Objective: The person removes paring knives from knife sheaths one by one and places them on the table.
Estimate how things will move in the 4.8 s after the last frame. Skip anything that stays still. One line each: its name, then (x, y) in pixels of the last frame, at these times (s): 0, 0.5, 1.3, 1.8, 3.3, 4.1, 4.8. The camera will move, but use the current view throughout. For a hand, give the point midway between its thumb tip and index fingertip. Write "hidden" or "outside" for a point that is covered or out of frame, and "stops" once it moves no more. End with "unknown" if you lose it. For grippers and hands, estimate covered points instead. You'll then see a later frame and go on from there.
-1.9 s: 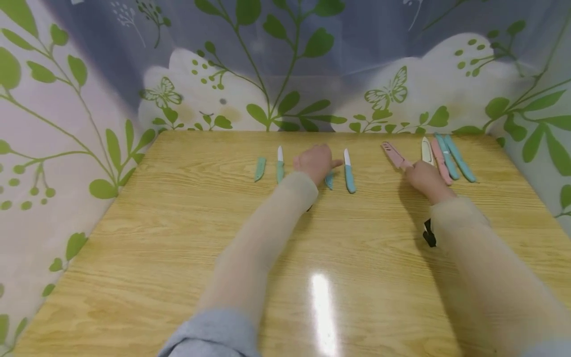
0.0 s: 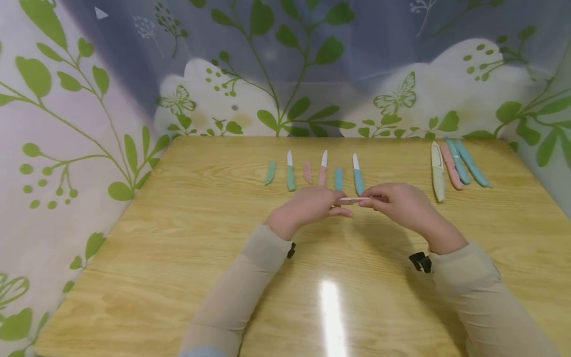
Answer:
right hand: (356, 202) (356, 204) (359, 203) (361, 203) (367, 202) (370, 201) (372, 200)

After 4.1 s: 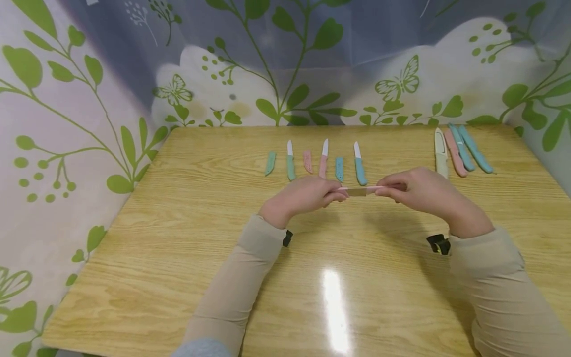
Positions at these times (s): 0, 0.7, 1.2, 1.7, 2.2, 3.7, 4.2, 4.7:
pink-handled steel knife: (373, 189) (376, 189) (377, 189) (380, 188) (381, 189) (386, 188) stops
right hand: (372, 190) (374, 190) (377, 190) (378, 190) (380, 190) (387, 188) (388, 187) (391, 186)

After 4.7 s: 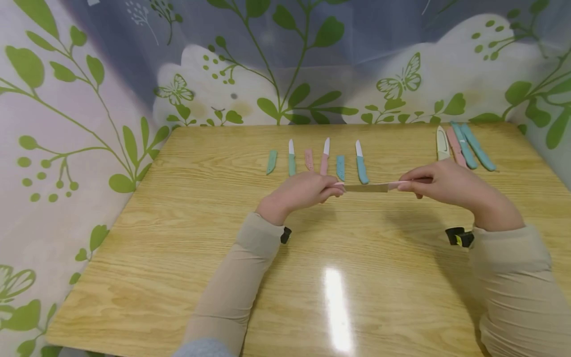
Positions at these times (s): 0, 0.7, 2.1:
pink-handled steel knife: (391, 186) (397, 185) (399, 158)
pink slotted sheath: (339, 185) (338, 185) (370, 149)
left hand: (339, 192) (337, 190) (365, 160)
right hand: (392, 184) (398, 184) (395, 166)

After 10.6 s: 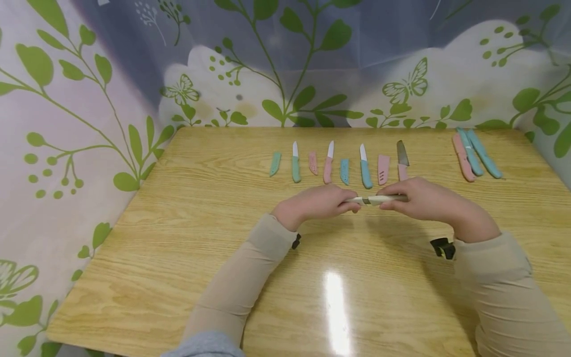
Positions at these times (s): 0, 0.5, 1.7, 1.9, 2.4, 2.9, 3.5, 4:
cream-handled knife: (381, 199) (382, 200) (387, 197) (388, 197) (389, 196) (391, 197) stops
right hand: (372, 202) (374, 203) (381, 201) (382, 201) (385, 200) (387, 199) stops

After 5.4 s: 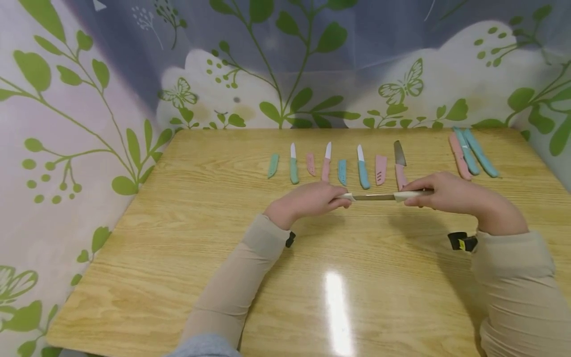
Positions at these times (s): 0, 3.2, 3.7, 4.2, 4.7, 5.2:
cream-handled knife: (397, 196) (443, 170) stops
cream sheath: (346, 196) hidden (417, 175) stops
salmon-pink sheathed knife: (459, 156) (453, 147) (445, 144) (437, 142) (378, 178) (362, 201)
left hand: (343, 205) (415, 168) (422, 163) (405, 138) (373, 168) (357, 204)
right hand: (397, 196) (456, 166) unknown

